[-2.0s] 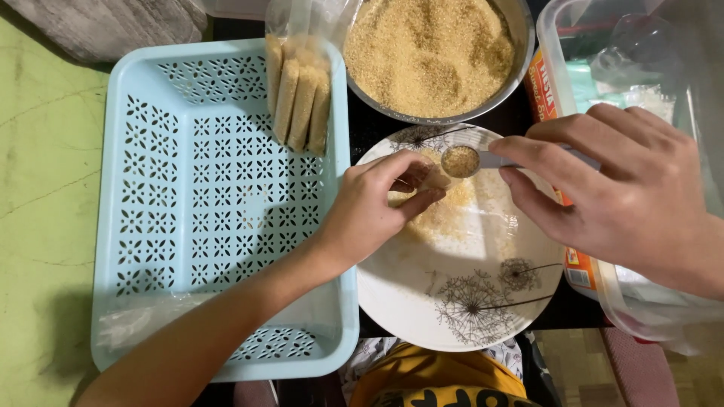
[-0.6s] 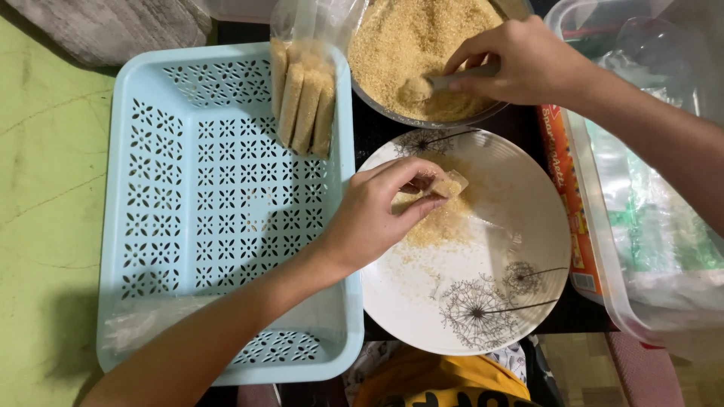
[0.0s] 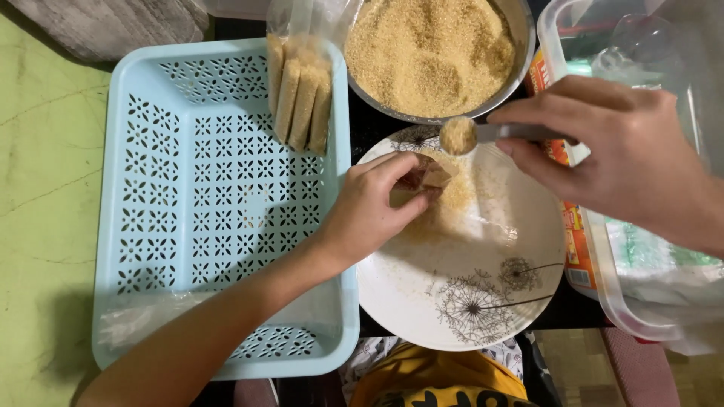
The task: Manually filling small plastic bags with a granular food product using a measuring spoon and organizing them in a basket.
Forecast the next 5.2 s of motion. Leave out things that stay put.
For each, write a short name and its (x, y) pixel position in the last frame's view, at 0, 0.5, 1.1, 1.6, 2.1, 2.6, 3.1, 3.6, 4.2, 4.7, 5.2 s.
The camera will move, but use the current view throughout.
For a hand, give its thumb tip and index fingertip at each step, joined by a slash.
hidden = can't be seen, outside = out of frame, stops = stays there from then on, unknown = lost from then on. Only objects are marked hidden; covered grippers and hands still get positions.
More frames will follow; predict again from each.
gray measuring spoon: (507, 133) (502, 145) (458, 88) stops
narrow clear plastic bag: (432, 176) (434, 178) (432, 178) (434, 170) (460, 140) (433, 144) (437, 110) (400, 54) (314, 103) stops
left hand: (427, 196)/(425, 183) (439, 198)/(437, 170) (433, 193)/(439, 166) (443, 196)/(446, 155) (448, 213)/(441, 151) (443, 197)/(444, 167) (431, 189)/(436, 156) (429, 231)/(424, 228) (427, 225)/(439, 215) (449, 239)/(459, 242) (433, 258)/(435, 244)
right hand: (501, 142)/(495, 123) (491, 141)/(493, 132) (484, 99)/(452, 85) (442, 171)/(445, 161) (466, 101)/(488, 85) (439, 141)/(428, 136) (443, 79)/(425, 108) outside (362, 55)/(358, 12) (468, 205)/(470, 197) (470, 198)/(455, 197)

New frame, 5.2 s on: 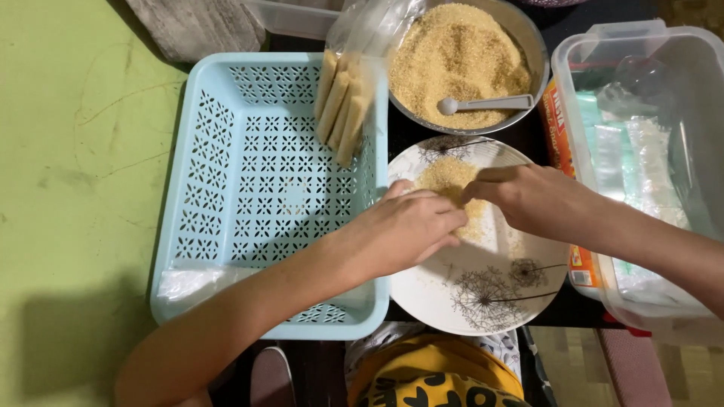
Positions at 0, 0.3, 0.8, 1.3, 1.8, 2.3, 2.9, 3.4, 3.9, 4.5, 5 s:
narrow clear plastic bag: hidden hidden hidden hidden (385, 256) (422, 203) (424, 197) (493, 187) (450, 176) (460, 203) (461, 202)
left hand: (454, 244)/(455, 234) (417, 241)/(442, 221) (335, 231)/(360, 244) (369, 273)/(370, 246) (358, 269)/(358, 260) (391, 232)/(400, 215) (319, 202)/(321, 205) (484, 233)/(484, 183) (410, 160)/(407, 158) (461, 181)/(461, 144) (467, 186)/(469, 187)
right hand: (486, 201)/(472, 200) (492, 180)/(469, 189) (411, 247)/(355, 264) (383, 259)/(381, 253) (407, 248)/(400, 238) (449, 188)/(449, 182) (549, 171)/(570, 179) (510, 186)/(503, 182) (524, 179)/(509, 178) (471, 235)/(476, 244) (473, 206)/(472, 185)

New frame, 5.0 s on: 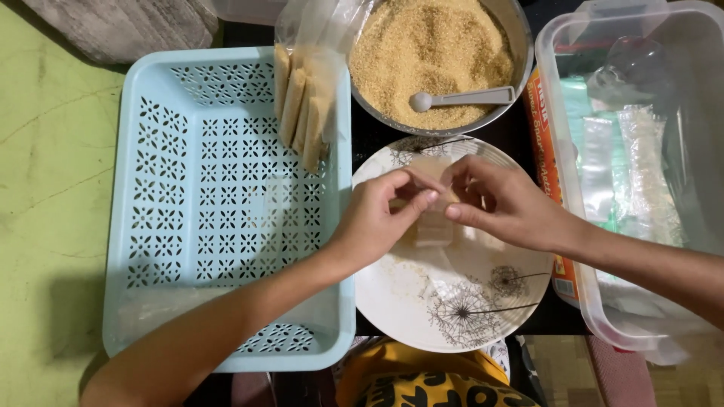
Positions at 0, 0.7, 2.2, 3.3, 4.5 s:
gray measuring spoon: (463, 99) (463, 99) (463, 99) (470, 3) (470, 70)
narrow clear plastic bag: (433, 209) (453, 212) (440, 230) (441, 227) (438, 218)
left hand: (437, 195)/(441, 195) (464, 229)/(457, 192) (451, 233)/(449, 221) (452, 234)/(455, 221) (439, 217)/(444, 213)
right hand: (447, 213)/(447, 188) (460, 183)/(466, 177) (471, 174)/(468, 171) outside/(472, 2) (489, 58)/(468, 60)

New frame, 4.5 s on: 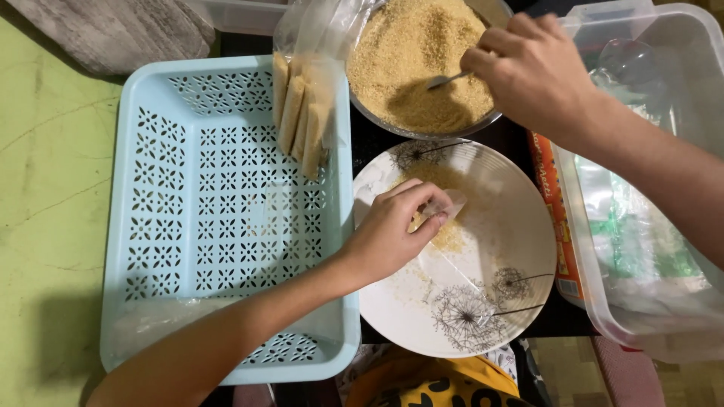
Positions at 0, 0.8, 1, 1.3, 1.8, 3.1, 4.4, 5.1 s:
gray measuring spoon: (467, 74) (501, 127) (506, 143) (499, 155) (497, 161) (464, 98) (492, 159) (483, 181)
left hand: (442, 220)/(448, 215) (441, 212)/(446, 202) (441, 212)/(447, 204) (443, 213)/(448, 203) (445, 214)/(445, 204) (446, 213)/(446, 197) (433, 217)/(430, 211) (440, 220)/(440, 208)
right hand: (486, 61)/(465, 64) (502, 135)/(486, 117) (505, 154)/(495, 133) (503, 158)/(491, 146) (503, 163)/(493, 151) (455, 97)/(447, 90) (497, 164)/(483, 154) (477, 188)/(472, 177)

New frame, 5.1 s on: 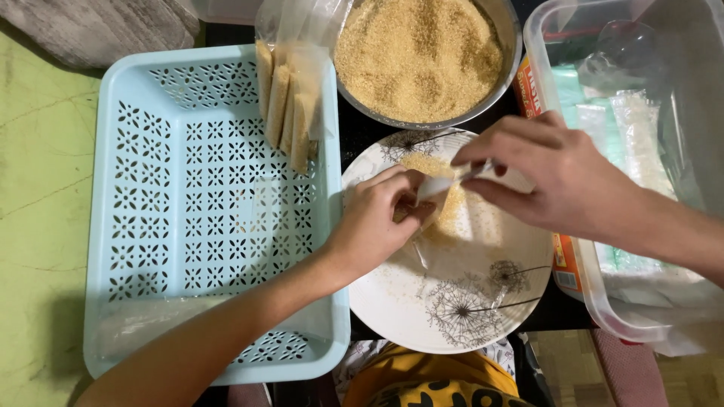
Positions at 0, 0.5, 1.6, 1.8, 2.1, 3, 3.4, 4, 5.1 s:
gray measuring spoon: (473, 172) (471, 189) (465, 76) (493, 86) (507, 125) (500, 141) (491, 104) (450, 81) (494, 144)
narrow clear plastic bag: (425, 215) (423, 220) (435, 194) (430, 202) (438, 201) stops
left hand: (432, 214)/(431, 202) (436, 224)/(441, 201) (441, 209)/(437, 197) (441, 213)/(437, 195) (438, 209)/(437, 192) (439, 209)/(431, 195) (438, 210)/(438, 193) (441, 206)/(437, 198) (445, 208)/(438, 193)
right hand: (468, 180)/(461, 169) (463, 186)/(459, 182) (448, 85)/(452, 77) (482, 94)/(481, 83) (498, 134)/(490, 115) (498, 135)/(494, 136) (492, 103)/(495, 105) (437, 90)/(444, 82) (503, 124)/(493, 141)

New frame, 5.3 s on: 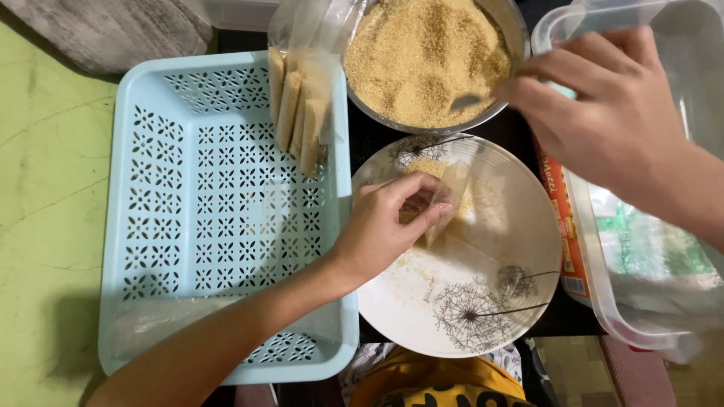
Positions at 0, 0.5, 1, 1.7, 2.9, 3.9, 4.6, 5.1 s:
gray measuring spoon: (500, 93) (446, 87) (523, 131) (511, 154) (496, 119) (499, 156) (440, 87) (510, 138)
right hand: (511, 75)/(501, 92) (439, 96)/(441, 85) (509, 145)/(507, 122) (491, 144)/(506, 145) (486, 133)/(480, 117) (501, 143)/(496, 151) (435, 91)/(440, 81) (505, 146)/(495, 130)

